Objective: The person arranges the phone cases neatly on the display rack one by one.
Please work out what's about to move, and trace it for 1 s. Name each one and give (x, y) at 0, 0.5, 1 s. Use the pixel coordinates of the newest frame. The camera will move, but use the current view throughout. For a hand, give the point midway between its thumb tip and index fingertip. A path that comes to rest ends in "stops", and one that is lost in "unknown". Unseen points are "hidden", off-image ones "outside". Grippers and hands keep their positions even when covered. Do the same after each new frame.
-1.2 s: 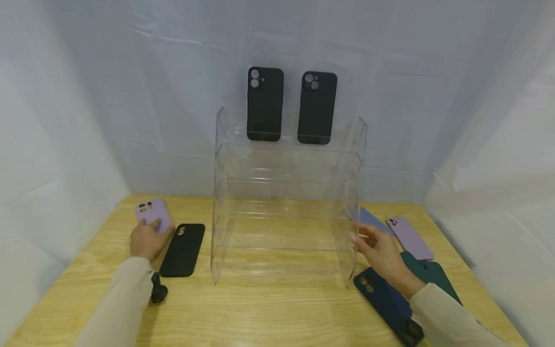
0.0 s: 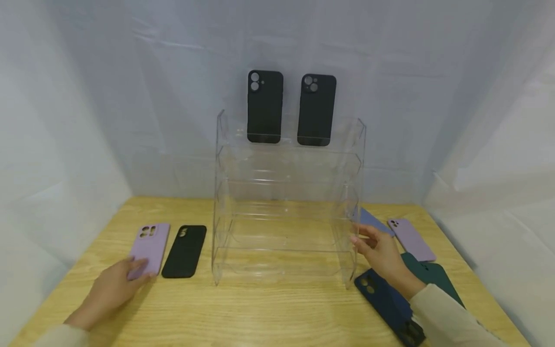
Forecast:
left hand: (149, 260) (160, 235) (148, 231)

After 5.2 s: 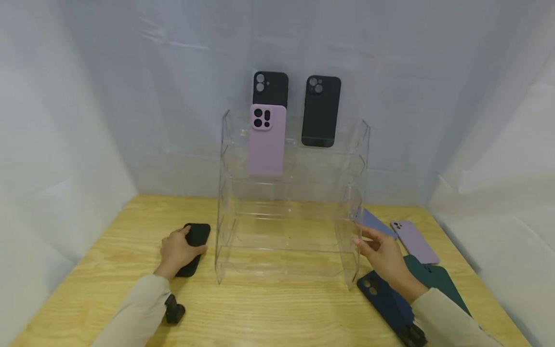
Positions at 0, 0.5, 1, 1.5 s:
black phone case with small camera holes: (191, 250) (182, 218) (215, 178) (281, 155)
left hand: (194, 233) (180, 200) (206, 162) (266, 143)

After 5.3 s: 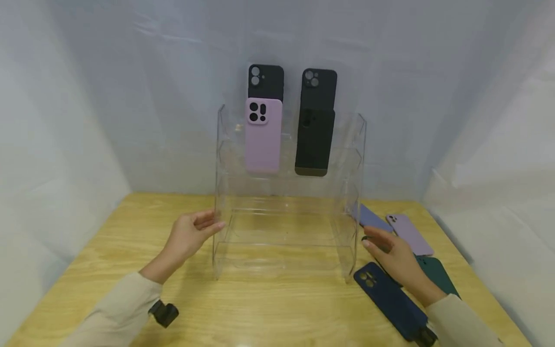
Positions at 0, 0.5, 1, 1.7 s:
navy blue phone case: (390, 300) (390, 301) (389, 301) (367, 244)
right hand: (353, 234) (362, 270) (358, 273) (346, 210)

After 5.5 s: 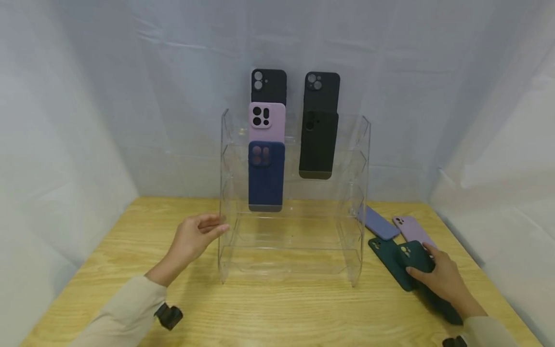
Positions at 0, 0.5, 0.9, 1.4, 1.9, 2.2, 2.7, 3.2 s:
dark green phone case: (424, 271) (400, 236) (361, 210) (324, 172) (316, 180) stops
right hand: (402, 252) (386, 218) (352, 187) (317, 154) (308, 162) (311, 163) (341, 189) (379, 221)

